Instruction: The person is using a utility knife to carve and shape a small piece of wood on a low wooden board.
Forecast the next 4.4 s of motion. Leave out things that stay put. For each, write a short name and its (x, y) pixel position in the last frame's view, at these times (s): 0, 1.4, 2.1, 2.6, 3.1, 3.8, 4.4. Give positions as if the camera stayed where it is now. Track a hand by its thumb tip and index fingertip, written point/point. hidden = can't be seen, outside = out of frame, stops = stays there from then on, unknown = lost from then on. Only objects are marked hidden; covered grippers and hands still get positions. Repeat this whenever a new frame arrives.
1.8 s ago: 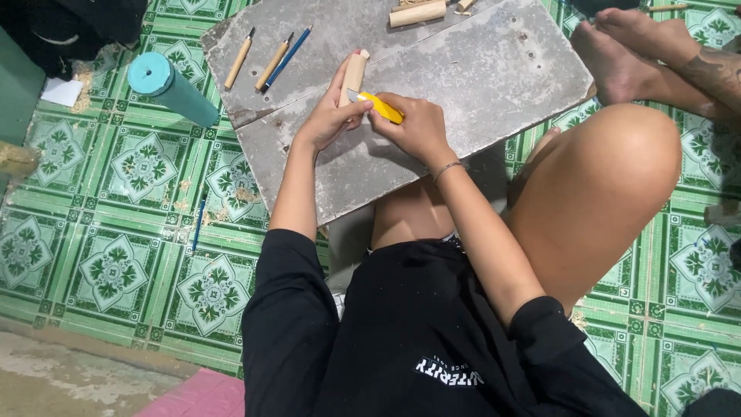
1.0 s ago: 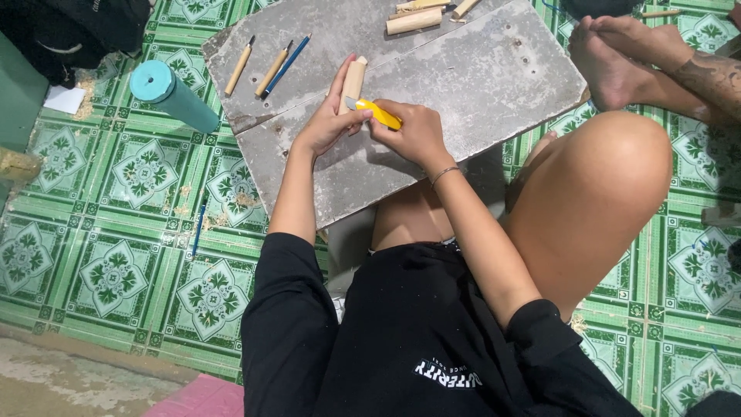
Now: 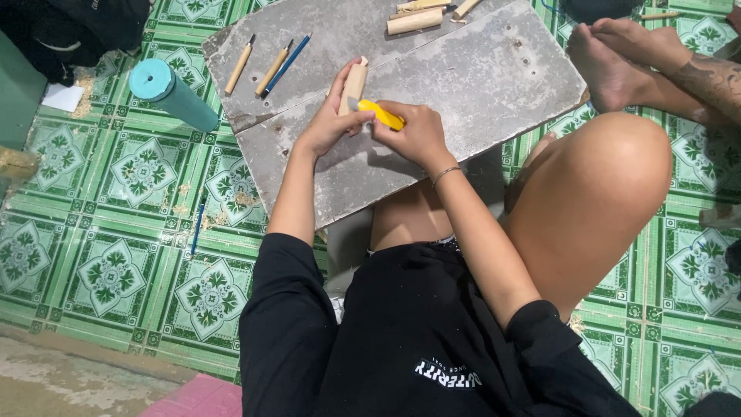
left hand: (371, 119)/(358, 58) (369, 125)/(356, 57) (369, 124)/(349, 58) (370, 112)/(351, 59) (369, 115)/(353, 57) (325, 72)/(353, 72) (370, 111)/(354, 65)

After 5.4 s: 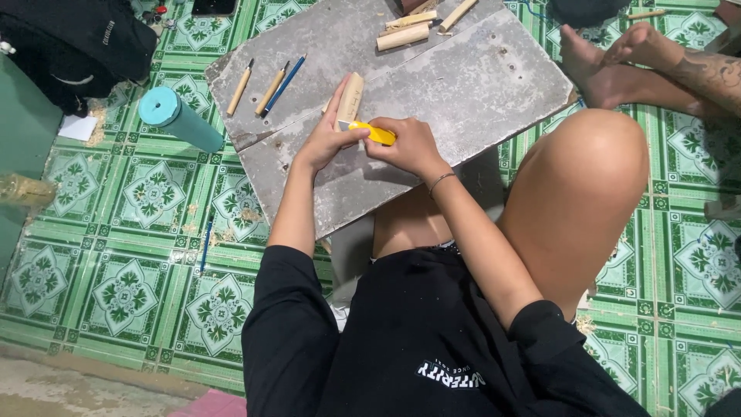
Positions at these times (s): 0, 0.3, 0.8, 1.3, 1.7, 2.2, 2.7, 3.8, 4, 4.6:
left hand: (366, 136)/(351, 77) (366, 134)/(354, 79) (364, 123)/(349, 79) (366, 133)/(352, 77) (364, 133)/(353, 77) (364, 127)/(345, 73) (363, 121)/(348, 74) (365, 121)/(346, 73) (359, 119)/(333, 69) (326, 91)/(341, 80)

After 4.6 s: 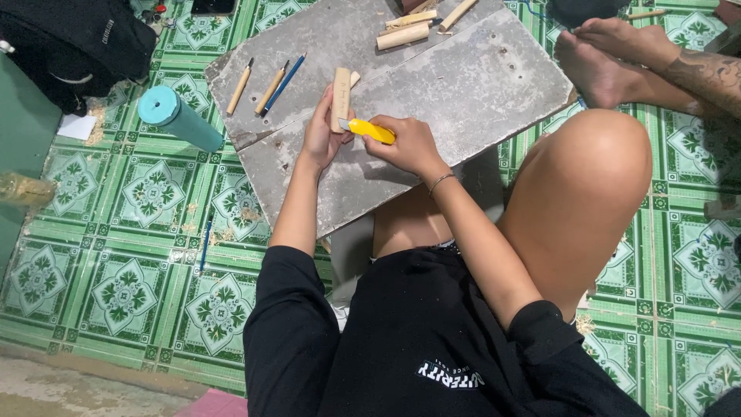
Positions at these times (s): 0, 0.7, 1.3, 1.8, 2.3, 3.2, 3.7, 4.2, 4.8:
left hand: (327, 89)/(342, 78) (348, 103)/(350, 69) (369, 124)/(353, 70) (371, 123)/(349, 73) (367, 121)/(344, 71) (372, 126)/(344, 70) (371, 116)/(345, 69) (372, 111)/(337, 69) (369, 118)/(344, 70)

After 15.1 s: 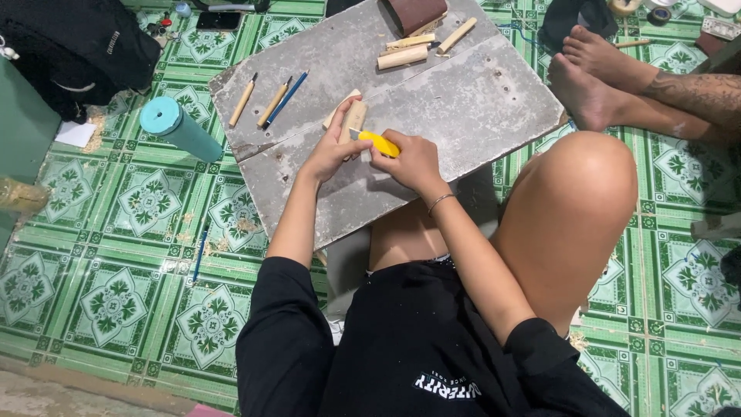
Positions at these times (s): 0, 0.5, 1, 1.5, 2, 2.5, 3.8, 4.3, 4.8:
left hand: (374, 143)/(359, 92) (369, 137)/(356, 97) (369, 140)/(356, 95) (371, 137)/(361, 97) (369, 134)/(357, 96) (374, 137)/(368, 112) stops

